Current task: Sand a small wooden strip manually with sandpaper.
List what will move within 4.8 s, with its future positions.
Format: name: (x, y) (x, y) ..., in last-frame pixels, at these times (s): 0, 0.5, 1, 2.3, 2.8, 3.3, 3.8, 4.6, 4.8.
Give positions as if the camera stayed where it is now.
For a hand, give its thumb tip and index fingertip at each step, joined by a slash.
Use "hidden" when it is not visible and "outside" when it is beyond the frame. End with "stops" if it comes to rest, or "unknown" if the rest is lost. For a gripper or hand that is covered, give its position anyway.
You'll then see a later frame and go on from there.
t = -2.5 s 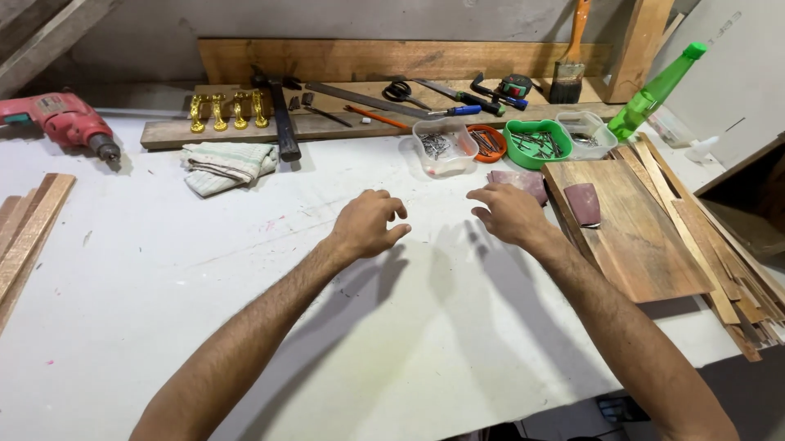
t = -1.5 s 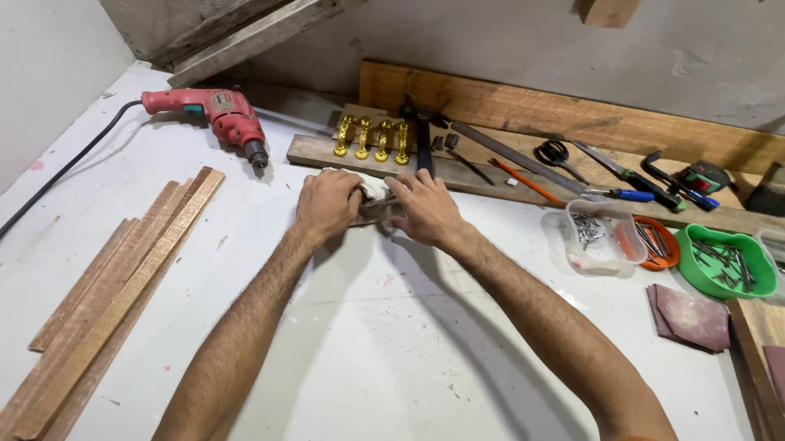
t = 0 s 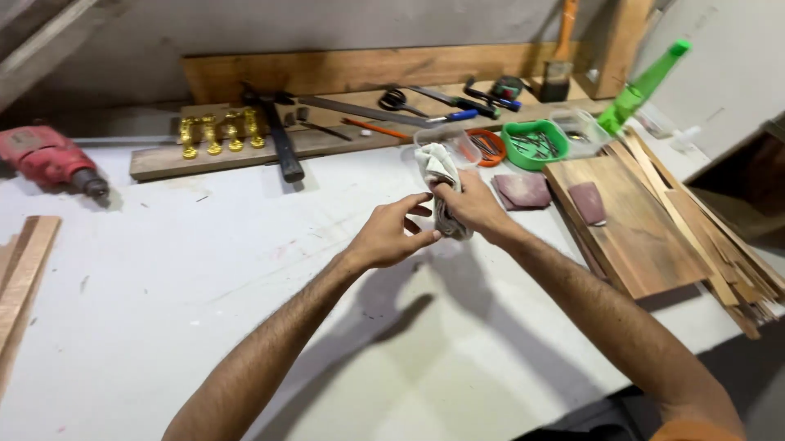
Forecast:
white cloth rag: (444, 190) (532, 263) (313, 277) (527, 230) (472, 212) (505, 201) (382, 208) (475, 206) (476, 213)
clear plastic tub of small nails: (449, 142) (449, 142) (449, 142) (449, 142) (449, 142) (449, 142) (449, 142) (438, 157) (442, 157)
wide folded maroon sandpaper: (521, 190) (521, 190) (521, 190) (521, 190) (499, 182) (513, 169) (517, 184) stops
left hand: (437, 236)/(428, 196) (441, 248)/(440, 238) (312, 302)/(300, 263) (480, 253)/(479, 238) (426, 224)/(423, 219) (437, 215)/(434, 209) (347, 204)/(348, 199) (417, 180)/(415, 173) (420, 172)/(420, 162)
right hand: (437, 188)/(434, 191) (517, 252)/(534, 242) (312, 250)/(325, 262) (516, 219)/(528, 215) (460, 205)/(468, 199) (503, 198)/(511, 189) (373, 201)/(382, 196) (460, 192)/(473, 194) (462, 200)/(474, 201)

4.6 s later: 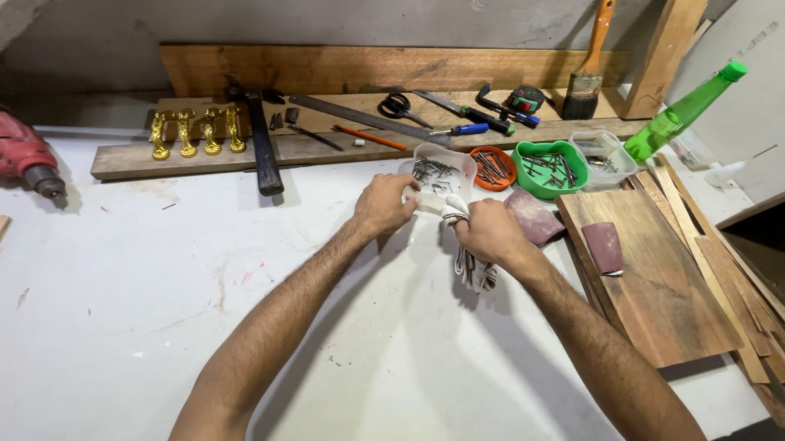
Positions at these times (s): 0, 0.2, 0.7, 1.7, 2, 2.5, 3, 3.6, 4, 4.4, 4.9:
white cloth rag: (470, 249) (468, 258) (347, 250) (230, 255) (290, 231) (540, 311) (389, 323) (82, 321) (62, 272) (345, 240) (514, 281)
left hand: (415, 201)/(414, 193) (418, 194)/(421, 182) (306, 200)/(312, 191) (159, 258)/(169, 244) (212, 256)/(217, 240) (508, 338)/(509, 306) (396, 379)/(372, 330) (65, 370)/(30, 347) (45, 301)/(21, 275) (344, 264)/(327, 239) (508, 309)/(494, 284)
right hand: (459, 223)/(474, 225) (460, 232)/(474, 233) (338, 231)/(350, 224) (226, 247)/(239, 236) (274, 217)/(283, 207) (535, 297)/(541, 283) (382, 301)/(396, 294) (53, 308)/(88, 290) (52, 243)/(73, 222) (343, 218)/(353, 205) (510, 264)/(520, 243)

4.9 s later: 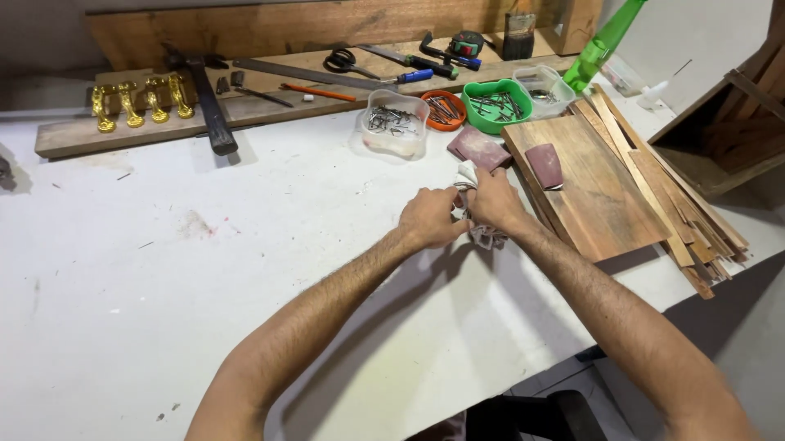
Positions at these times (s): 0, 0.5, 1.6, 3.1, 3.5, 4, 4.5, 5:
white cloth rag: (476, 208) (340, 196) (107, 154) (133, 234) outside (190, 173) (42, 194) (121, 243)
left hand: (470, 226)/(456, 208) (345, 228)/(319, 199) (98, 189)/(59, 164) outside outside (53, 212)/(37, 202) outside (62, 261)/(25, 228)
right hand: (470, 192)/(478, 173) (325, 181)/(334, 166) (75, 147)/(82, 129) (59, 237)/(56, 221) outside (140, 164)/(146, 151) (6, 170)/(22, 170) (60, 228)/(69, 194)

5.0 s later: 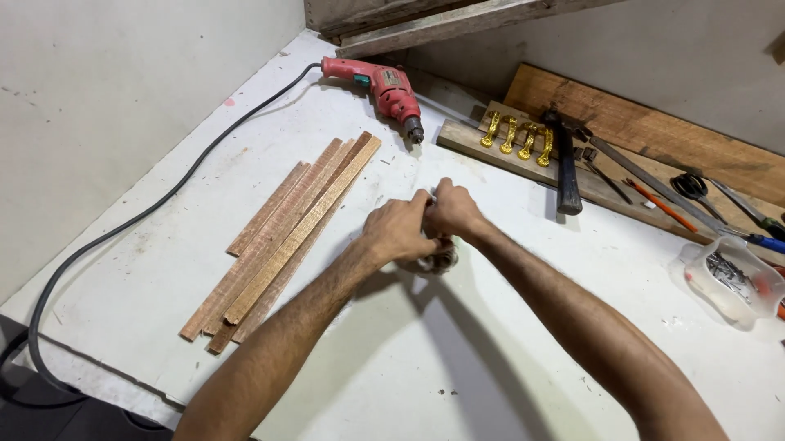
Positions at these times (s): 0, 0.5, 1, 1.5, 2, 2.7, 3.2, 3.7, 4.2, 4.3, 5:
white cloth rag: (435, 243) (373, 169) (495, 203) (618, 269) (614, 272) (638, 263) (611, 251) stops
left hand: (431, 246)/(424, 208) (386, 211)/(371, 169) (519, 224)/(513, 198) (639, 284)/(645, 268) (633, 272)/(641, 254) (683, 305)/(694, 291) outside outside outside outside outside
right hand: (427, 215)/(444, 196) (383, 167)/(395, 157) (517, 196)/(530, 183) (672, 279)/(680, 262) (670, 282)/(664, 265) (729, 325)/(724, 303) outside outside outside outside outside

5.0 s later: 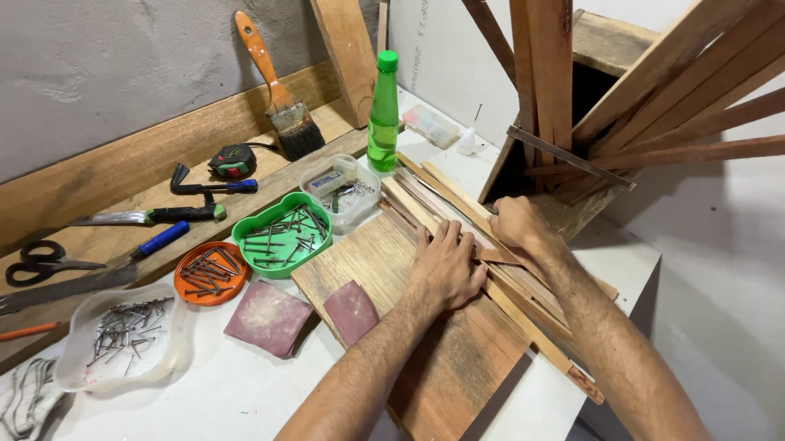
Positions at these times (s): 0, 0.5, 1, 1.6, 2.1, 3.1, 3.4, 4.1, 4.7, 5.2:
light thin wooden strip: (464, 196) (459, 193) (470, 207) (497, 226) (489, 224) (477, 222) (434, 254) outside outside outside
brown thin wooden slat: (478, 220) (469, 227) (469, 234) (470, 248) (460, 246) (448, 257) stops
left hand: (484, 268)/(464, 240) (483, 264)/(463, 242) (483, 262)/(466, 225) (480, 256)/(466, 217) (481, 253)/(457, 223) (481, 259)/(461, 222) (429, 261)/(429, 220) outside outside outside
right hand: (489, 219)/(492, 209) (479, 225)/(493, 213) (472, 226)/(485, 216) (475, 218)/(472, 206) (477, 226)/(470, 206) (473, 214)/(464, 201) (458, 241)/(441, 228) (215, 407)/(181, 396) outside outside

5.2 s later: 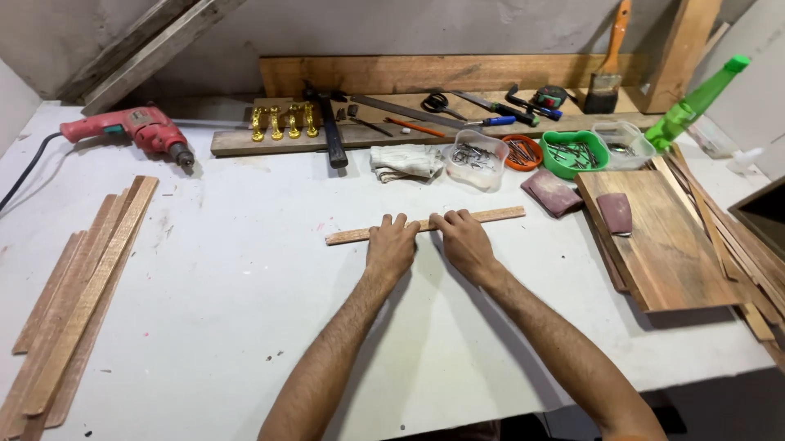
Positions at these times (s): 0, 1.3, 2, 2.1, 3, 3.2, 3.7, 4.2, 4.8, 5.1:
small folded maroon sandpaper: (614, 213) (587, 208) (593, 208) (590, 209) (460, 230) (469, 230) (455, 229) (497, 221) (497, 219) (480, 222)
light thin wooden strip: (426, 225) (439, 214) (439, 214) (439, 214) (428, 214) (423, 216) stops
left hand: (410, 239)/(414, 228) (570, 237)/(580, 213) (592, 223)/(586, 202) (585, 221)/(577, 200) (439, 222)/(437, 224) (433, 224)/(433, 226) (422, 232)/(427, 230) (425, 231)/(431, 230) stops
right hand: (445, 229)/(438, 224) (586, 219)/(602, 195) (587, 219)/(593, 203) (584, 214)/(584, 212) (467, 234)/(460, 219) (470, 236)/(462, 221) (463, 230)/(455, 217) (504, 224)/(493, 212) (500, 222)/(491, 211) (491, 227)/(478, 212)

